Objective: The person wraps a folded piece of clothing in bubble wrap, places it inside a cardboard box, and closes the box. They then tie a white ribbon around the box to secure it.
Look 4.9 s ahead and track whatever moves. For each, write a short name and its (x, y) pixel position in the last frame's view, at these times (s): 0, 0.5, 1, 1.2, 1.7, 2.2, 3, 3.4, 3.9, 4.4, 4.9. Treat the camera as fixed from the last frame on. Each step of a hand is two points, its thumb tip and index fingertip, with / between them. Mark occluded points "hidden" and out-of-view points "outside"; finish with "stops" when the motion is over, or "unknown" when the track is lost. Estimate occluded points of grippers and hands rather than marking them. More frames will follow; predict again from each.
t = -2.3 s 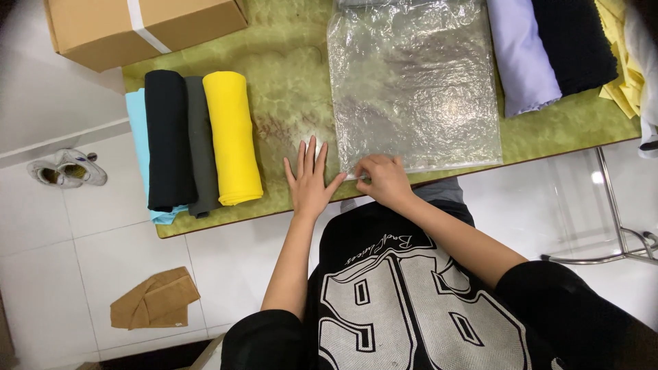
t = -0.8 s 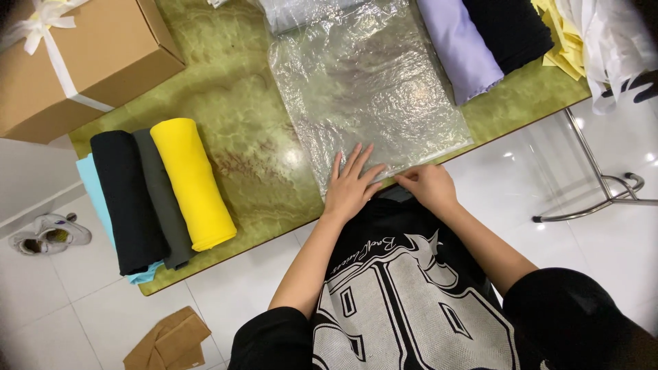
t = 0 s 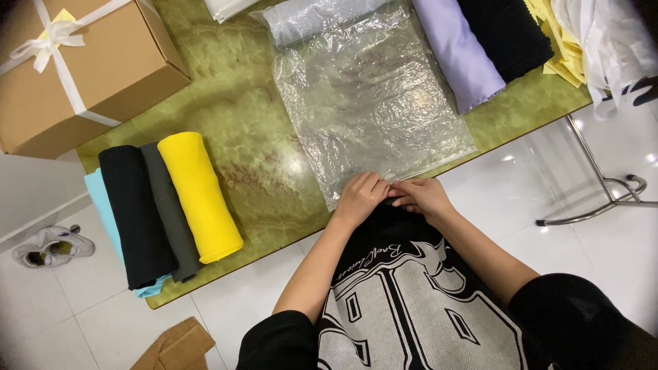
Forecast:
clear plastic bag with rolled gray garment: (365, 90) (365, 88) (363, 84) (359, 86) (359, 87) (339, 90) (315, 6) (319, 2) (336, 87) (339, 98) (352, 113)
left hand: (389, 185)/(383, 187) (389, 185)/(383, 188) (376, 185)/(374, 178) (345, 160)/(345, 153) (286, 111)/(269, 100) (265, 107)/(265, 110) outside (207, 8)/(220, 34) (273, 144)/(266, 152) (282, 167)/(278, 177) (271, 167)/(279, 176)
right hand: (393, 184)/(393, 186) (432, 166)/(431, 169) (434, 142)/(439, 129) (388, 125)/(392, 105) (412, 72)/(431, 54) (404, 62)/(418, 59) outside outside (419, 126)/(423, 121) (421, 120)/(422, 124) (426, 135)/(433, 126)

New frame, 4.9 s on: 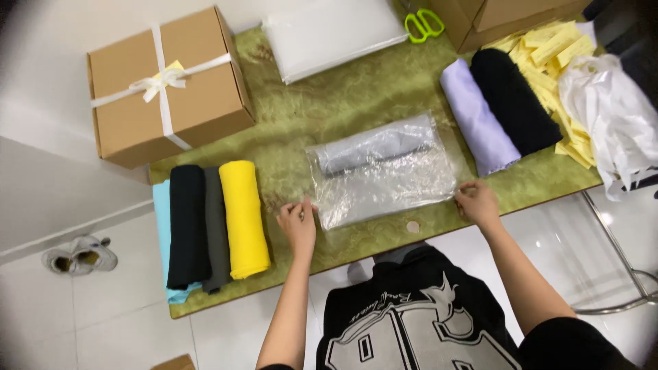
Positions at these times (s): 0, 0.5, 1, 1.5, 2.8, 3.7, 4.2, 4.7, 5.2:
plain brown cardboard box: hidden hidden hidden hidden hidden (360, 36) (360, 51) (359, 61) (355, 63)
left hand: (308, 202)/(313, 212) (358, 79)/(366, 90) outside outside unknown
right hand: (449, 196)/(455, 190) (523, 58)/(526, 38) outside unknown

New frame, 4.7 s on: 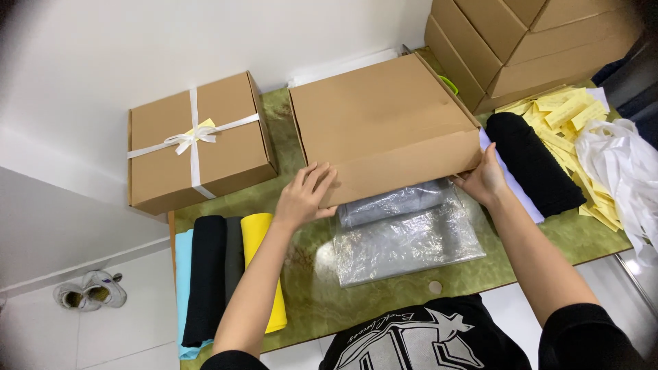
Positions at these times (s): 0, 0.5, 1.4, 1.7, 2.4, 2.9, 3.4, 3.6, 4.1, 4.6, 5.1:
clear plastic bag with rolled gray garment: (407, 232) (407, 232) (407, 232) (407, 232) (407, 232) (402, 224) (405, 224) (405, 225) (404, 180) (376, 125) (366, 125)
plain brown cardboard box: (382, 128) (379, 132) (382, 120) (371, 116) stops
left hand: (333, 204)/(333, 172) (351, 152)/(350, 140) (344, 43)/(363, 29) outside (306, 111)/(292, 81) (335, 209)/(330, 216) (346, 203)/(337, 213) (349, 207)/(339, 213) (344, 176)/(327, 172) (317, 114)/(306, 112) (320, 126)/(312, 114)
right hand: (494, 138)/(467, 139) (486, 146)/(460, 154) (473, 137)/(456, 144) (460, 155)/(456, 157) (460, 172)/(460, 170) (444, 186)/(456, 194) (438, 175)/(448, 182) (440, 188)/(446, 186) (464, 147)/(475, 137) (416, 84)/(422, 77) (425, 51)/(422, 44)

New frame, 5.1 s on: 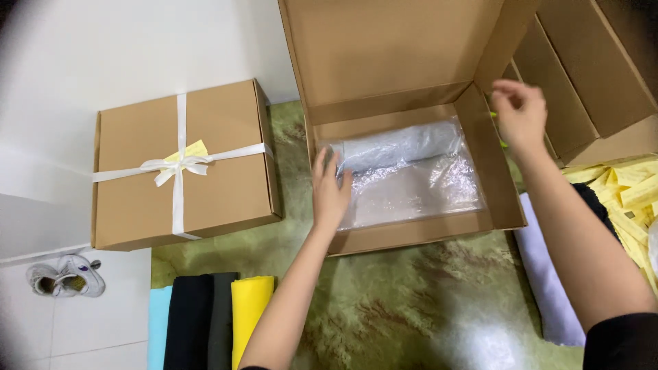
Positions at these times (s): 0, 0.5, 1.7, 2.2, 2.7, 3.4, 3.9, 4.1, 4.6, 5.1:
plain brown cardboard box: (401, 154) (402, 154) (419, 215) (408, 223) (402, 220) (403, 237) (444, 242) (471, 268) (456, 242) (439, 222)
left hand: (347, 171)/(338, 152) (320, 217)/(317, 210) (264, 249)/(277, 232) (305, 280)/(294, 259) (309, 274)/(297, 255) (319, 282)/(306, 265) (305, 293)/(304, 256) (289, 323)/(299, 268) (300, 298)/(287, 257) (304, 281)/(268, 250)
right hand: (498, 95)/(495, 83) (516, 38)/(529, 25) (571, 268)/(551, 256) (528, 312)/(523, 290) (508, 311)/(507, 293) (503, 290)/(497, 283) (610, 288)/(572, 265) outside/(647, 270) (617, 291)/(657, 242) (595, 268)/outside

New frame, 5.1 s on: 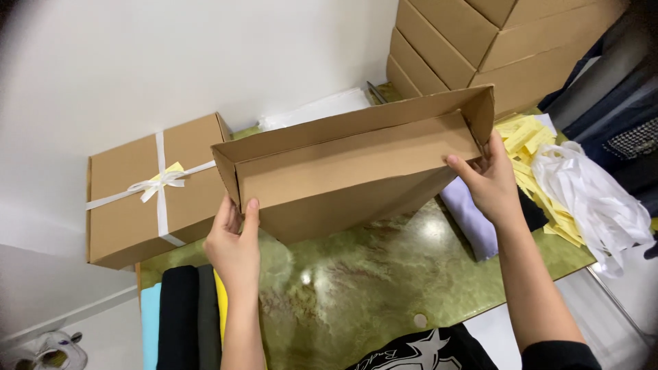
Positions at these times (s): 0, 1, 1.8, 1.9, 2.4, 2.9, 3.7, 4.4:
plain brown cardboard box: (355, 164) (352, 163) (373, 170) (370, 170) (371, 171) (377, 192) (358, 210) (357, 214)
left hand: (255, 200)/(228, 189) (253, 202)/(230, 187) (268, 204)/(221, 163) (281, 206)/(251, 175) (260, 205)/(234, 185) (269, 254)/(247, 221) (309, 277)/(285, 276) (324, 291)/(296, 262)
right hand: (446, 157)/(475, 116) (441, 153)/(478, 101) (454, 164)/(476, 114) (458, 161)/(473, 121) (471, 153)/(483, 133) (483, 186)/(495, 166) (448, 239)/(449, 243) (440, 244)/(442, 245)

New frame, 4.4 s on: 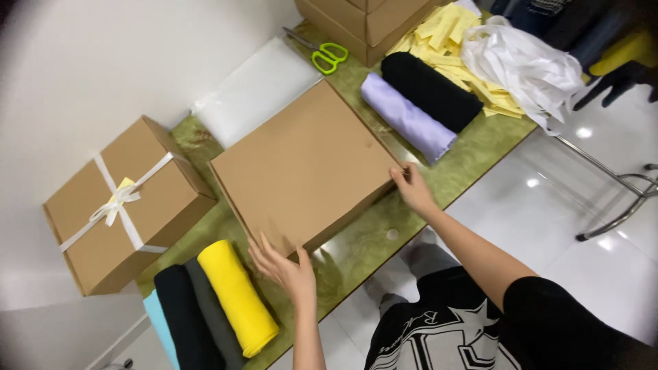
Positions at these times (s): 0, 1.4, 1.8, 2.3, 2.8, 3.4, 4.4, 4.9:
long white ribbon: hidden (538, 129) (540, 118) (491, 110) (493, 208) (513, 318) (596, 357) outside
left hand: (296, 249)/(259, 233) (574, 141)/(538, 133) (576, 111)/(563, 114) (556, 117)/(557, 117) (555, 263)/(572, 266) outside outside outside
right hand: (392, 169)/(397, 169) (599, 97)/(584, 93) (574, 90)/(560, 95) (564, 92)/(549, 98) (525, 154)/(518, 164) (505, 154)/(506, 157) (525, 164)/(510, 169) outside

